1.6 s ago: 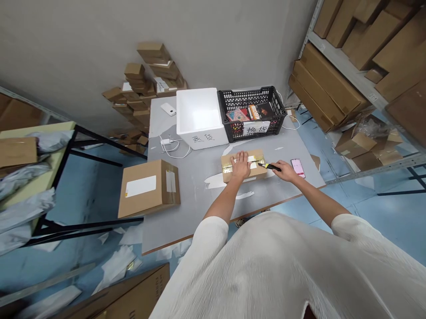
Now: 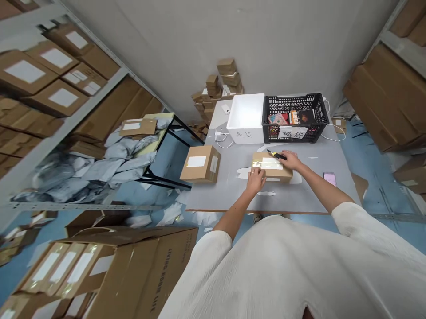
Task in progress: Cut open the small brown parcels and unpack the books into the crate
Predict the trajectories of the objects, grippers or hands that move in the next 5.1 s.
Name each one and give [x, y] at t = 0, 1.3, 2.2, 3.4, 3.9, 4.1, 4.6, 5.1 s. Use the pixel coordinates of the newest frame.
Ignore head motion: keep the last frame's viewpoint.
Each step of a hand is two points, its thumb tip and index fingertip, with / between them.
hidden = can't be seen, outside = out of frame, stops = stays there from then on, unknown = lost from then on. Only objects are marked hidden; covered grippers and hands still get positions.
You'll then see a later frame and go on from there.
small brown cardboard parcel: [272, 167] [269, 169] [265, 171] stops
black and yellow utility knife: [278, 155] [286, 164] [290, 174] [296, 172] [297, 175] [297, 174] [294, 175] [292, 174]
left hand: [264, 178]/[265, 172] [281, 172]/[273, 159] [274, 182]/[279, 170] [273, 185]/[275, 172] [273, 184]/[277, 171] [273, 184]/[278, 170] [271, 170]/[274, 158] [271, 168]/[273, 159]
right hand: [279, 160]/[278, 156] [287, 167]/[289, 167] [289, 172]/[290, 175] [294, 174]/[295, 177] [294, 178]/[297, 181] [296, 177]/[299, 179] [296, 177]/[293, 174] [294, 178]/[292, 172]

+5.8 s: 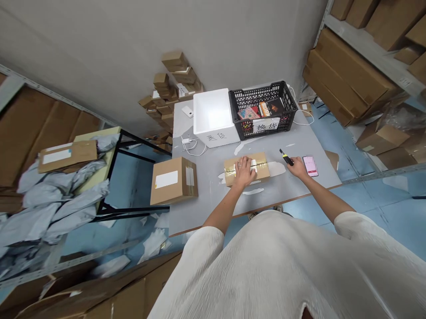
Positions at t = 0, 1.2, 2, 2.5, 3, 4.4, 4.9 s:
black and yellow utility knife: [287, 159] [289, 159] [270, 176] stops
left hand: [253, 170]/[253, 160] [253, 179]/[249, 168] [236, 177]/[227, 170] [238, 177]/[229, 170] [237, 177]/[229, 170] [238, 192]/[238, 183] [242, 193]/[245, 178]
right hand: [288, 165]/[288, 160] [284, 168]/[288, 162] [265, 168]/[266, 160] [265, 166]/[266, 158] [262, 154]/[262, 147] [256, 161]/[258, 156] [253, 166]/[259, 156]

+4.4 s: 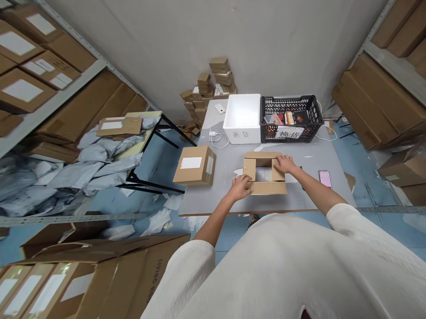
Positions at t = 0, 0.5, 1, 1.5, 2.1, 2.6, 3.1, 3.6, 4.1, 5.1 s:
yellow illustrated book: hidden hidden hidden [259, 175] [259, 175] [259, 175] [264, 172] [264, 172] [265, 173] [261, 165]
translucent white wrapping sleeve: [264, 174] [264, 174] [264, 174] [264, 174] [264, 174] [260, 176] [262, 181] [261, 181] [263, 177] [263, 161]
left hand: [250, 189]/[253, 181] [254, 191]/[260, 177] [251, 189]/[245, 168] [249, 186]/[251, 158] stops
right hand: [273, 164]/[276, 160] [269, 168]/[276, 161] [269, 167]/[277, 160] [279, 166]/[281, 157] [293, 170]/[297, 163] [263, 175]/[258, 172] [258, 179]/[252, 178] [254, 178]/[251, 179] [256, 176]/[254, 176] [273, 156]/[274, 155]

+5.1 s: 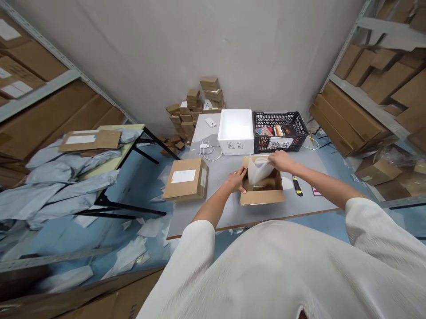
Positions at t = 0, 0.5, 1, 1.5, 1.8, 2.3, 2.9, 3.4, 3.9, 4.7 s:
small brown cardboard parcel: [262, 181] [260, 181] [256, 179] [257, 178] [258, 177] [259, 178] [256, 172] [240, 162] [236, 163] [233, 162]
yellow illustrated book: [261, 172] [285, 152] [297, 162] [293, 171] [291, 176] stops
translucent white wrapping sleeve: [260, 169] [283, 143] [300, 159] [298, 170] [297, 176] stops
left hand: [246, 195]/[248, 169] [244, 194]/[246, 174] [246, 191]/[246, 177] [253, 183]/[251, 176] [257, 183]/[252, 174] [240, 179]/[225, 169] [240, 184]/[241, 173] [224, 171]/[226, 164] [222, 167]/[213, 161] [266, 176]/[268, 166]
right hand: [270, 163]/[271, 162] [300, 148]/[303, 152] [306, 163]/[310, 168] unknown

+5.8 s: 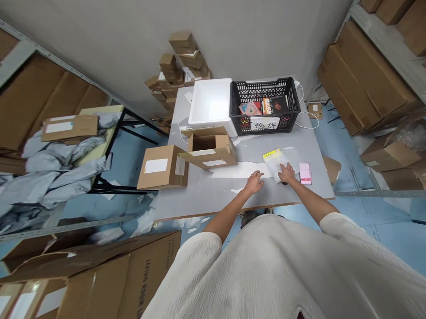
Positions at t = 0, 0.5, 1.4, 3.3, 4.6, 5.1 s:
yellow illustrated book: [276, 164] [275, 164] [275, 163] hidden [264, 171] [264, 172]
translucent white wrapping sleeve: [282, 165] [281, 163] [270, 171] [256, 166] [251, 179] [251, 178]
left hand: [262, 182]/[264, 175] [261, 184]/[263, 176] [264, 185]/[268, 176] [245, 176]/[248, 174] [252, 190]/[255, 179] [251, 188]/[254, 181]

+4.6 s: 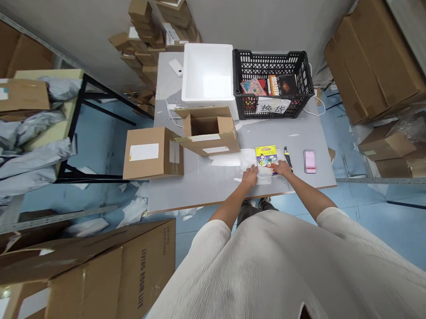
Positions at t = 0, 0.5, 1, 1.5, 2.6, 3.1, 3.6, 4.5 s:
translucent white wrapping sleeve: [254, 167] [253, 166] [254, 168] [247, 162] [234, 147] [193, 115] [205, 124] [197, 130]
left hand: [255, 178]/[258, 167] [254, 176]/[257, 169] [254, 174]/[257, 170] [244, 171]/[247, 165] [230, 153]/[231, 142] [190, 129]/[192, 117] [202, 130]/[198, 116] [230, 144]/[235, 140]

